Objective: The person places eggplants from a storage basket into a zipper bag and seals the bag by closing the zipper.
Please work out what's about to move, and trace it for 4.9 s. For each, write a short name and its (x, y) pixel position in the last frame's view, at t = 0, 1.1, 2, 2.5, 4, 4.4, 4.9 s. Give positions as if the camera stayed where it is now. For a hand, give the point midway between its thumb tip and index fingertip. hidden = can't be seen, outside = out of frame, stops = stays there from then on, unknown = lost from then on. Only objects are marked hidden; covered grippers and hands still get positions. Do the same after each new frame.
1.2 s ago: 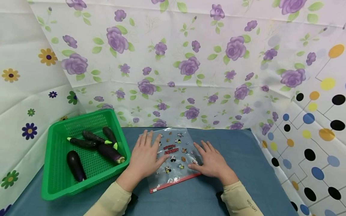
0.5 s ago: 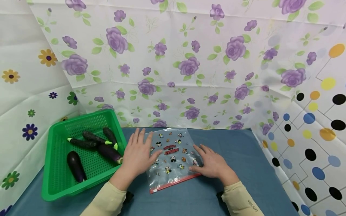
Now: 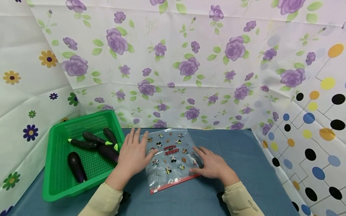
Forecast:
left hand: (151, 140) (141, 138) (132, 136) (123, 138) (111, 142) stops

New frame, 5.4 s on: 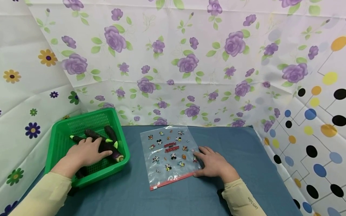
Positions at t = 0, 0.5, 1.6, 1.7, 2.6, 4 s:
left hand: (107, 144) (105, 149) (110, 150) (111, 150) (118, 148) (105, 134)

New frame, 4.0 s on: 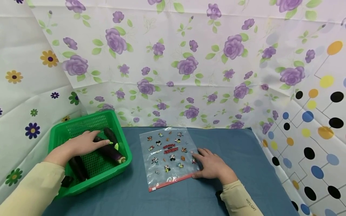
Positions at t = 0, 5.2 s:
slender dark purple eggplant: (78, 167) (85, 164)
left hand: (104, 135) (82, 145)

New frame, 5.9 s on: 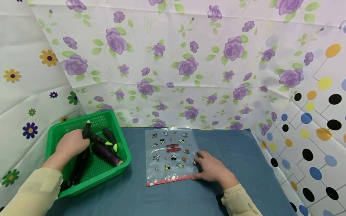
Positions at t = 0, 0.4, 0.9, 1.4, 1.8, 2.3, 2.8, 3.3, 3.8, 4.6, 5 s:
dark cucumber with light green tip: (85, 133) (87, 132) (88, 131) (89, 131) (89, 130) (91, 130) (92, 128) (93, 128) (97, 127) (108, 124) (112, 124)
left hand: (85, 141) (88, 139) (89, 137) (91, 137) (91, 133) (91, 129) (92, 128) (93, 128) (98, 125) (109, 121) (114, 122)

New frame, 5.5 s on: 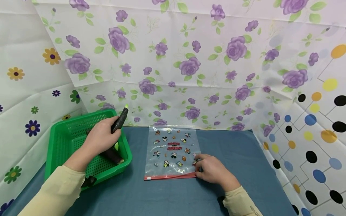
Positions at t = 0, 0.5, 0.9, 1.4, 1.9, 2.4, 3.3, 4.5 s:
dark cucumber with light green tip: (117, 124) (123, 126) (130, 130) (134, 133) (140, 137) (149, 144) (159, 154) (167, 167)
left hand: (120, 121) (125, 124) (132, 127) (135, 131) (142, 135) (149, 143) (159, 153) (166, 166)

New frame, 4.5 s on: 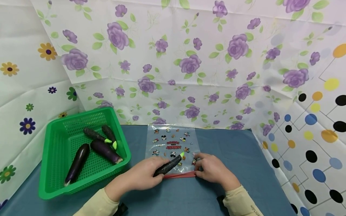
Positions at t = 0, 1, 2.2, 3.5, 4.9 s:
dark cucumber with light green tip: (167, 167) (170, 174) (173, 181) (164, 176) (160, 171)
left hand: (166, 166) (169, 173) (173, 180) (164, 176) (159, 172)

